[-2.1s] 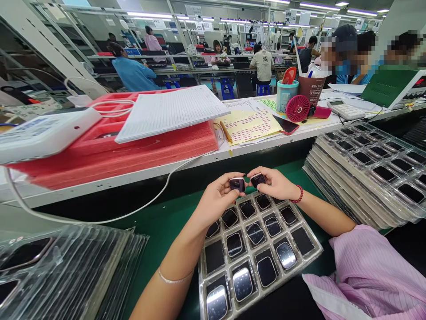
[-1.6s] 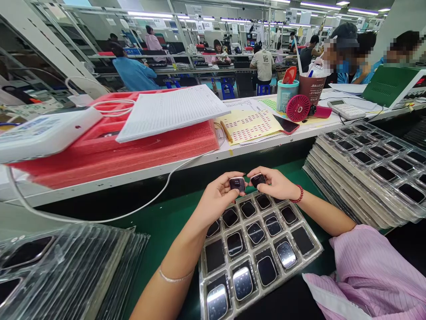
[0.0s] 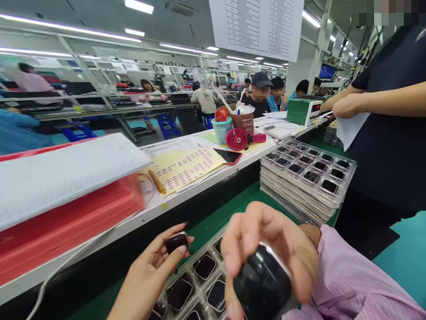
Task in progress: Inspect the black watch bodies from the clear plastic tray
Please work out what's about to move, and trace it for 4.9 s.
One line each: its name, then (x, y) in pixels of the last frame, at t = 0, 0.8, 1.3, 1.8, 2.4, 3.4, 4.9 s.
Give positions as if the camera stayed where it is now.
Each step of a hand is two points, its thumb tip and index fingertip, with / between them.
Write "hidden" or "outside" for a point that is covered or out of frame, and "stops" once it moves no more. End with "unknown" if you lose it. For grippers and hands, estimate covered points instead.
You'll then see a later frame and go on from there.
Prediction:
black watch body: (177, 243) (166, 247) hidden hidden (162, 251) (164, 251) (159, 253)
black watch body: (262, 284) (205, 248) (275, 232) (211, 196) (198, 211) (201, 216) (184, 232)
left hand: (191, 242)/(185, 226) (180, 244)/(178, 229) unknown
right hand: (294, 297)/(233, 246) (240, 245)/(222, 221) (309, 256)/(263, 222) (229, 191)/(209, 188) (197, 214)/(186, 207) (200, 231)/(186, 202) (191, 236)/(174, 224)

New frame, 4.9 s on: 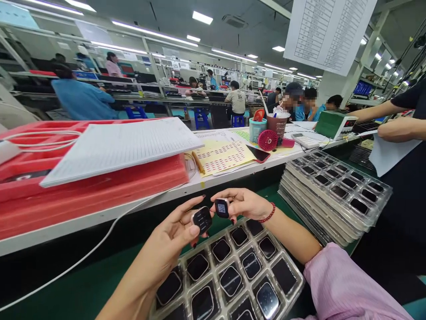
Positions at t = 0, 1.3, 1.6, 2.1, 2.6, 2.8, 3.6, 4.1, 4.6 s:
black watch body: (202, 220) (197, 215) (197, 217) outside outside stops
black watch body: (222, 208) (218, 205) (219, 208) (259, 224) (255, 228) stops
black watch body: (203, 304) (203, 304) (203, 304) (203, 304) (201, 292) (196, 235) (205, 222) (206, 230) (202, 228)
black watch body: (230, 281) (230, 281) (230, 281) (230, 281) (233, 275) (226, 215) (225, 211) (231, 214) (230, 215)
left hand: (203, 221)/(203, 198) (207, 220)/(203, 204) (209, 222)/(205, 206) (181, 306)/(180, 312) (214, 290)/(209, 285) (208, 234)/(205, 223) (208, 227)/(211, 209) (211, 222)/(214, 219) (212, 230)/(211, 219)
right hand: (226, 214)/(210, 200) (221, 214)/(209, 198) (220, 217)/(208, 203) (257, 221)/(254, 219) (229, 281)/(230, 271) (218, 223)/(217, 216) (227, 216)/(215, 205) (226, 215)/(219, 213) (227, 223)/(217, 214)

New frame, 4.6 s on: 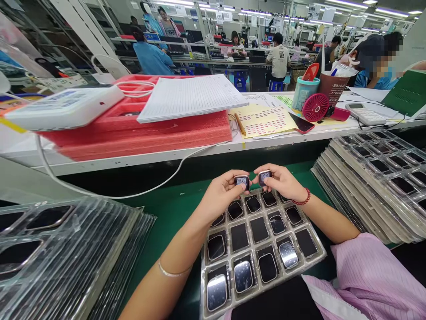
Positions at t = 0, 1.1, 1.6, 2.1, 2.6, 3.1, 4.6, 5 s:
left hand: (250, 186)/(249, 177) (251, 187)/(250, 182) (250, 190)/(249, 175) (249, 188)/(249, 176) (246, 176)/(248, 173) (248, 185)/(248, 170) (246, 186)/(251, 181) (248, 189)/(250, 175)

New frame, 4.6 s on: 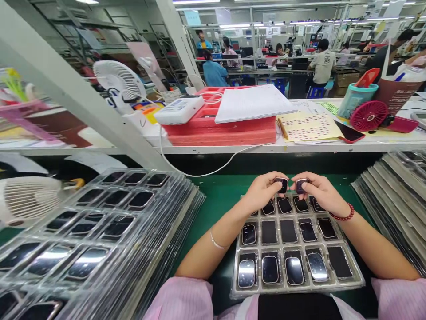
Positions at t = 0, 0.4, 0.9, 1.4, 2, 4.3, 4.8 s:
right hand: (300, 184)/(293, 182) (298, 188)/(291, 171) (299, 190)/(290, 174) stops

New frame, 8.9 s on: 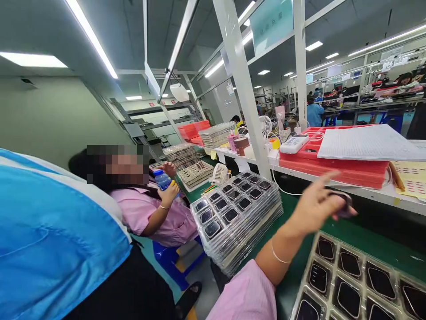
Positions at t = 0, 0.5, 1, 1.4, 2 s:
black watch body: (341, 204) (258, 158) (395, 255) (392, 235) (394, 228)
left hand: (347, 202)/(340, 175) (256, 147)/(252, 136) (418, 266)/(423, 261) (406, 257)/(407, 244) (393, 229)/(395, 213)

